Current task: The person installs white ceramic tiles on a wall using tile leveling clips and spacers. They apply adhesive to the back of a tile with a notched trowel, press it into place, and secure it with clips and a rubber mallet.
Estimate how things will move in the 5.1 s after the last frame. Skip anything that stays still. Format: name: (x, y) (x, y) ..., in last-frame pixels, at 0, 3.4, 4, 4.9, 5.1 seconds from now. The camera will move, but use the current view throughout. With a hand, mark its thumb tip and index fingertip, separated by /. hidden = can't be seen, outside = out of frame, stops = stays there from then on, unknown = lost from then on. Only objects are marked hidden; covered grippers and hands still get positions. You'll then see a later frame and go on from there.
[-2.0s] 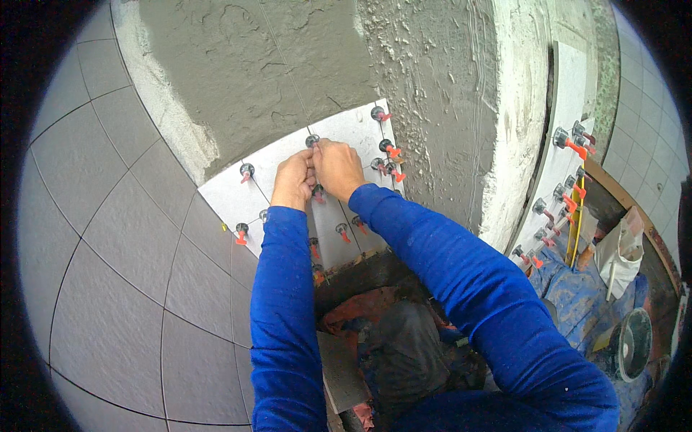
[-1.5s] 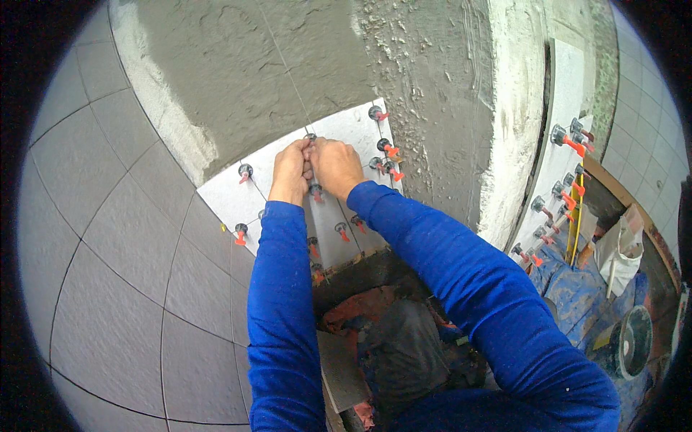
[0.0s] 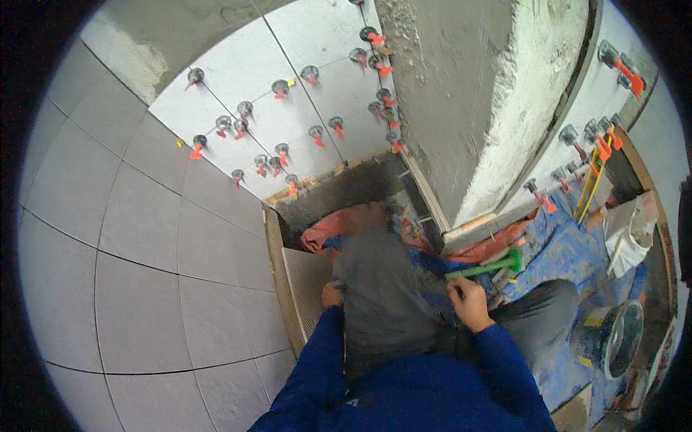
left hand: (339, 281)/(335, 280) (533, 279)/(542, 263) (525, 265)/(526, 262) (546, 258)/(547, 251) (536, 261)/(538, 254)
right hand: (451, 289)/(453, 287) (522, 416)/(526, 413) (549, 383)/(552, 387) outside outside

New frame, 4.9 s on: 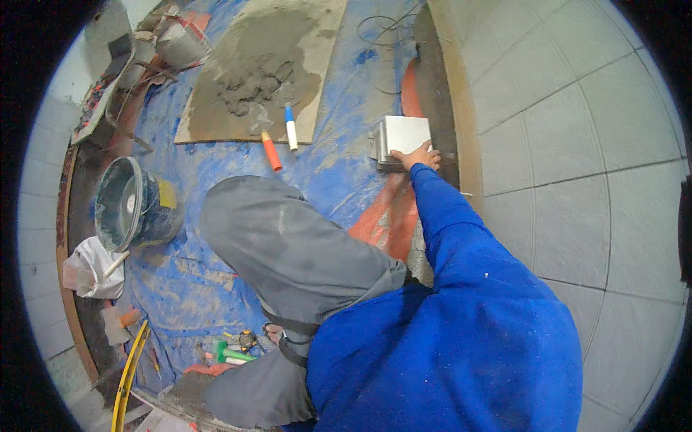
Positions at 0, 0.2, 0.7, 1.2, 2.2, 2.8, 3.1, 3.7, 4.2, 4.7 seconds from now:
white square ceramic tile with ribbed back: (408, 135) (408, 132) (404, 104) (115, 200) (182, 211) (189, 202) (186, 207) (190, 205) stops
trowel with blue and white handle: (288, 108) (288, 108) hidden hidden (280, 119) (221, 114) (267, 123) (271, 103) (273, 102) (253, 108)
trowel with orange handle: (264, 134) (264, 134) (264, 134) (264, 134) (264, 134) (211, 115) (202, 112) stops
left hand: (191, 360)/(188, 358) (202, 367)/(198, 364) (202, 367)/(198, 360) (100, 254)/(119, 197) (150, 235)/(166, 216) (158, 225)/(174, 206) (155, 231)/(171, 212) (158, 228)/(174, 209) (155, 233)/(175, 208) (160, 225)/(171, 214)
right hand: (393, 154)/(433, 141) (386, 150)/(428, 134) (404, 110)/(397, 119) (187, 89)/(160, 138) (273, 151)/(292, 140) (229, 139)/(238, 129) (267, 138)/(271, 143) (283, 122)/(281, 104) (287, 118)/(286, 109) (258, 119)/(260, 124)

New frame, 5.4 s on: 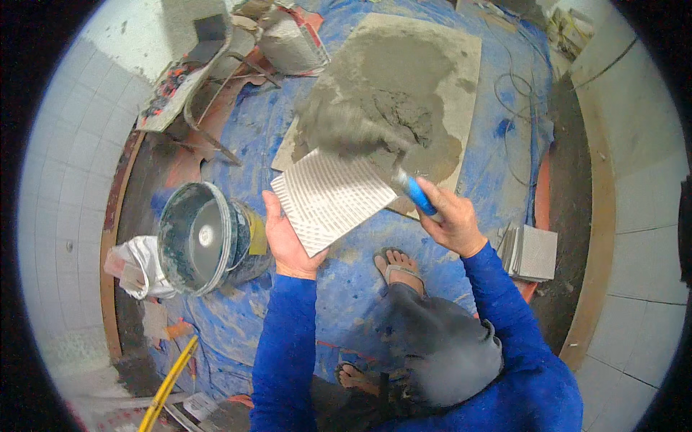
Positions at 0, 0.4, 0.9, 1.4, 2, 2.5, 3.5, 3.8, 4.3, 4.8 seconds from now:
white square ceramic tile with ribbed back: (330, 198) (322, 255) (187, 353) outside (203, 409) (211, 365) (222, 377) (229, 375) (237, 368) (183, 368)
trowel with blue and white handle: (398, 173) (393, 235) (467, 192) (430, 268) outside (285, 409) (419, 159) (391, 153) (416, 141) (321, 344)
left hand: (263, 193)/(302, 168) (252, 253)/(292, 224) (164, 391)/(156, 338) outside (182, 421)/(167, 396) (183, 381)/(172, 340) (236, 389)/(204, 388) (244, 388)/(208, 389) (222, 391)/(209, 366) (155, 390)/(140, 356)
right hand: (426, 211)/(420, 177) (434, 253)/(415, 233) (469, 214)/(473, 184) unknown

